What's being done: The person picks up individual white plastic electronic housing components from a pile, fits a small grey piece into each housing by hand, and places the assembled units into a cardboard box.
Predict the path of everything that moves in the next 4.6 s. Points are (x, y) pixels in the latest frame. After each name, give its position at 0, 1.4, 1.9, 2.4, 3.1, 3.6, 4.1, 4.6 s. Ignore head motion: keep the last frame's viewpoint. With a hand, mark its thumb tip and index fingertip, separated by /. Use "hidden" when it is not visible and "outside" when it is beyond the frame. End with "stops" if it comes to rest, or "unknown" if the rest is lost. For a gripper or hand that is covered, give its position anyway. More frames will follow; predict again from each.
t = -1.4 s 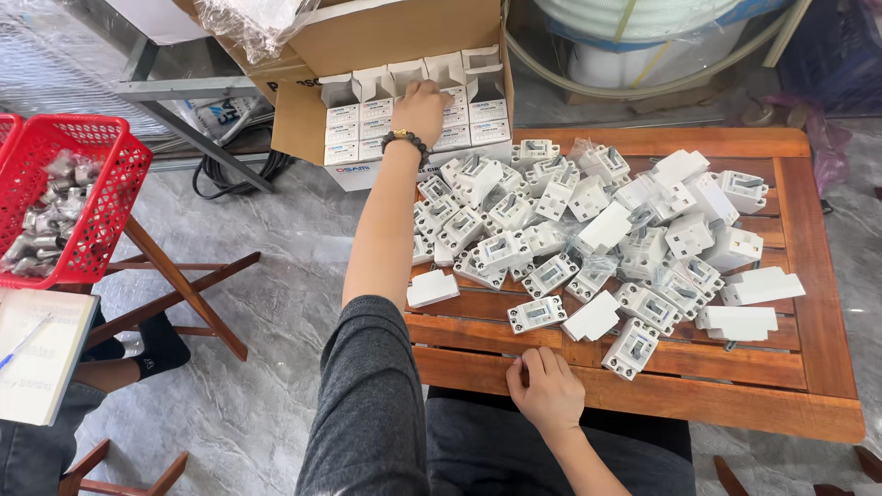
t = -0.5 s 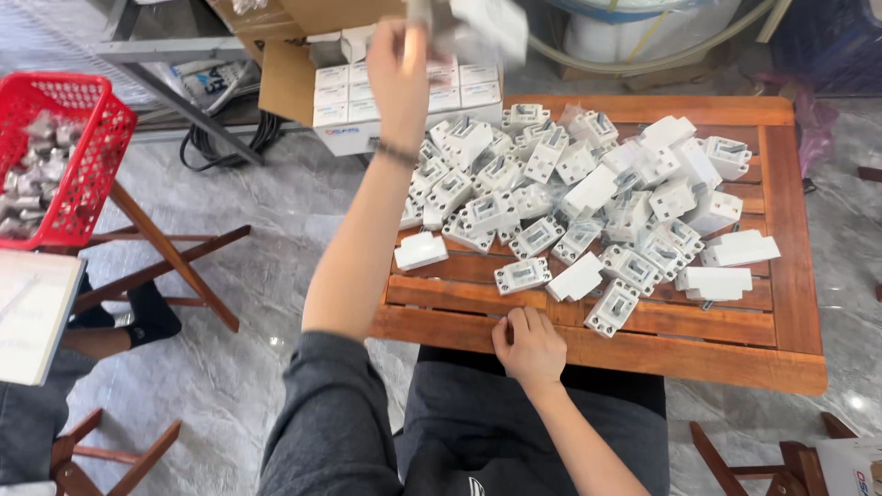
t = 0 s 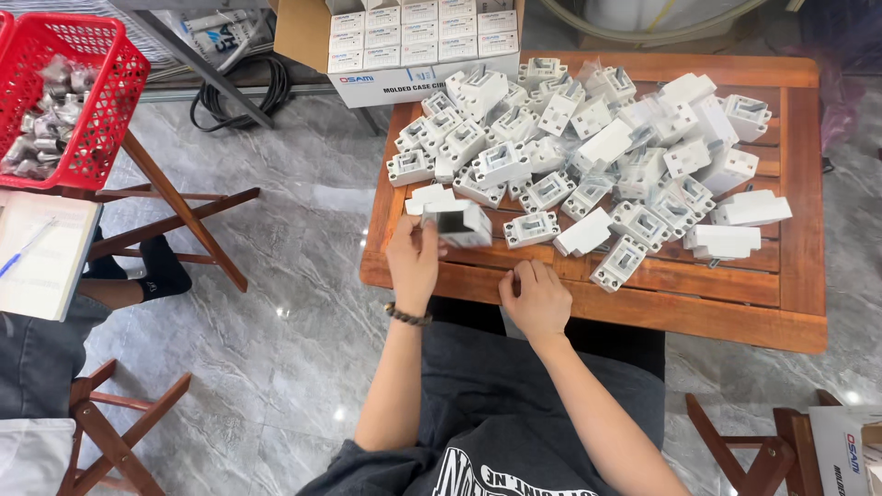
white plastic circuit breaker: (531, 229) (526, 261) (543, 269) (545, 268) (528, 263) (541, 270) (540, 274) (548, 264)
left hand: (427, 224)/(432, 229) (517, 276)/(507, 247) (533, 281)/(533, 250) (539, 279)/(540, 250) (552, 280)/(521, 243) (510, 275)/(537, 243) (535, 282)/(539, 248) (528, 280)/(525, 243)
right hand: (514, 270)/(519, 285) (533, 279)/(572, 243) (515, 281)/(561, 247) (549, 263)/(564, 249) (522, 296)/(542, 247) (515, 277)/(556, 253) (557, 268)/(551, 253) (550, 271)/(566, 245)

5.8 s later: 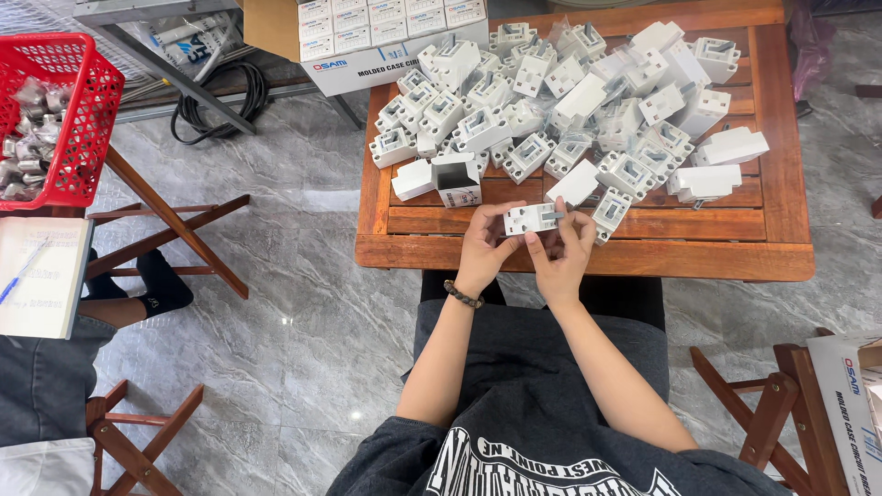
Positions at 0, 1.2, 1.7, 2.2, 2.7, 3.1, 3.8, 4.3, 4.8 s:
small white cardboard box: (456, 180) (456, 180) (456, 180) (456, 180) (456, 180) (456, 180) (458, 185) (485, 185) (510, 188)
white plastic circuit breaker: (532, 218) (540, 227) (537, 224) (521, 220) (536, 222) (533, 224) (512, 236) (512, 252) (516, 241)
left hand: (528, 235)/(512, 207) (537, 245)/(522, 203) (533, 245)/(516, 213) (530, 236)/(508, 195) (534, 239)/(515, 195) (531, 239)/(516, 197) (498, 229)/(502, 202) (496, 247)/(512, 215) (505, 248)/(504, 210)
right hand: (531, 230)/(563, 198) (568, 223)/(554, 210) (574, 219)/(540, 232) (554, 224)/(541, 210) (554, 223)/(548, 207) (564, 221)/(542, 211) (471, 188)/(460, 178) (492, 183)/(497, 163) (511, 195)/(515, 177)

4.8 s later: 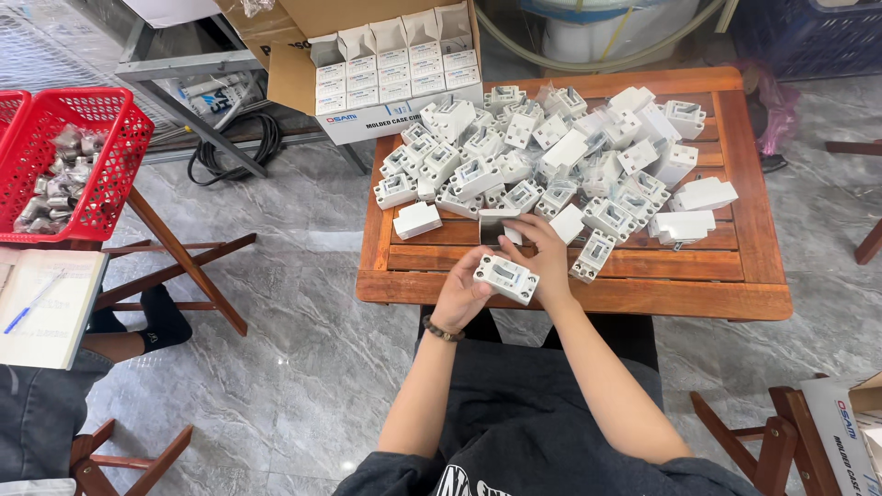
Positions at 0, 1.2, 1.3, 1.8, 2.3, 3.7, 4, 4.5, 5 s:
small white cardboard box: (500, 230) (497, 239) (496, 240) (492, 238) (479, 233) (455, 226) stops
white plastic circuit breaker: (506, 278) (480, 228) (484, 229) (487, 237) (476, 236) (449, 223) stops
small clear bag of screws: hidden hidden hidden hidden hidden (568, 191) (519, 260) (517, 251) (522, 249)
left hand: (495, 285)/(495, 250) (486, 239)/(478, 212) (490, 244)/(488, 221) (487, 249)/(492, 233) (476, 261)/(476, 230) (453, 256)/(423, 226) (487, 277)/(480, 255) (504, 243)/(507, 239) (516, 260)/(506, 228)
right hand: (501, 236)/(505, 220) (524, 241)/(506, 220) (525, 241)/(507, 214) (522, 239)/(505, 217) (488, 258)/(497, 228) (558, 200)/(562, 181) (519, 267)/(536, 223) (516, 265)/(523, 234) (527, 257)/(536, 243)

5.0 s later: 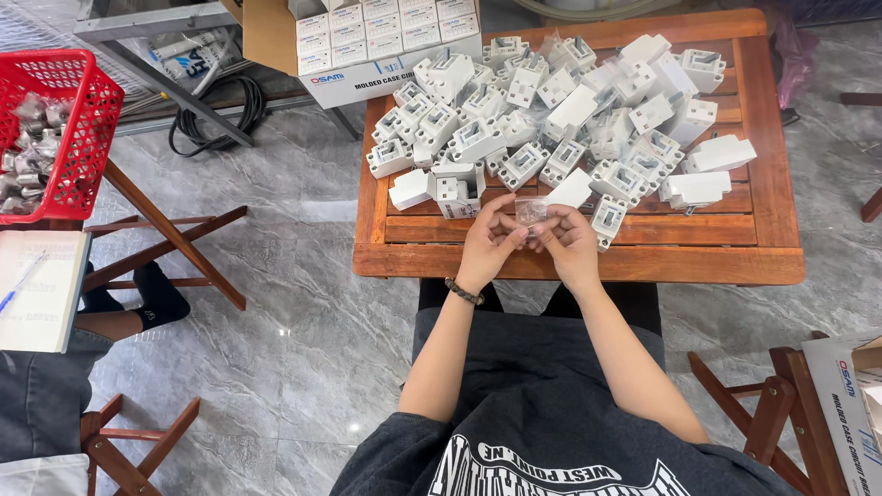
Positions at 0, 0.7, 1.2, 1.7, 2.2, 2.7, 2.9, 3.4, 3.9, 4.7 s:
small clear bag of screws: (531, 218) (530, 238) (529, 229) (536, 227) (541, 230) (535, 219) (534, 221) (533, 228) (539, 227) (527, 225)
left hand: (524, 229)/(513, 195) (527, 232)/(528, 223) (515, 222)/(503, 214) (524, 241)/(533, 229) (529, 238)/(533, 226) (519, 228)/(525, 218) (520, 225)/(526, 220) (524, 240)/(532, 223) (527, 232)/(530, 226) (516, 227)/(515, 222)
right hand: (536, 225)/(545, 211) (542, 234)/(540, 209) (535, 226)/(534, 213) (551, 218)/(543, 226) (554, 216)/(541, 231) (555, 217)/(544, 226) (545, 222)/(543, 227) (542, 225)/(545, 228) (546, 227)/(563, 201) (549, 227)/(544, 224)

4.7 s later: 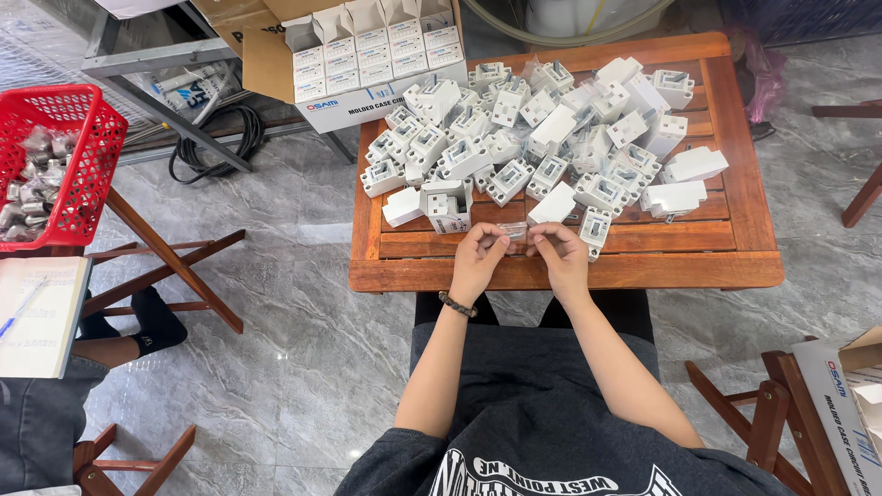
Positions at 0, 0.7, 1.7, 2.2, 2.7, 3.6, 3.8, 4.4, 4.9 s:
small white cardboard box: (446, 208) (446, 208) (446, 208) (446, 208) (449, 204) (504, 231) (501, 234) (506, 237) (508, 239)
white plastic circuit breaker: (441, 205) (441, 205) hidden hidden hidden (497, 229) (494, 231) (499, 237) hidden
left hand: (504, 236)/(503, 232) (519, 244)/(522, 232) (461, 206)/(456, 199) (450, 217)/(462, 188) (463, 221)/(462, 210) (479, 236)/(482, 223) (461, 225)/(456, 206) (486, 230)/(485, 209) (493, 241)/(510, 230)
right hand: (535, 235)/(530, 232) (525, 235)/(528, 232) (529, 239)/(525, 235) (530, 239)/(525, 236) (529, 240)/(524, 237) (546, 239)/(538, 212) (541, 237)/(528, 219) (523, 230)/(526, 213) (521, 231)/(515, 222)

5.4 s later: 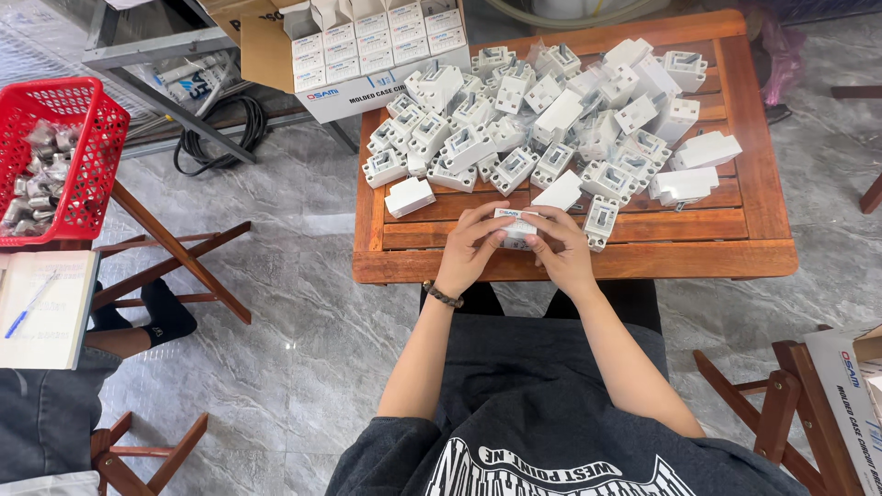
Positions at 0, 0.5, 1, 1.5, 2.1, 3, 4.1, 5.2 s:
small white cardboard box: (514, 230) (516, 233) (516, 228) (517, 230) (446, 121) outside outside (445, 7)
left hand: (504, 231)/(515, 217) (510, 237)/(516, 223) (515, 239)/(519, 225) (512, 243)/(508, 242) (412, 139)/(416, 97) outside outside (431, 15)/(451, 13)
right hand: (526, 235)/(522, 214) (527, 237)/(523, 226) (526, 240)/(521, 232) (526, 245)/(523, 239) (537, 236)/(538, 222) (526, 238)/(522, 244) stops

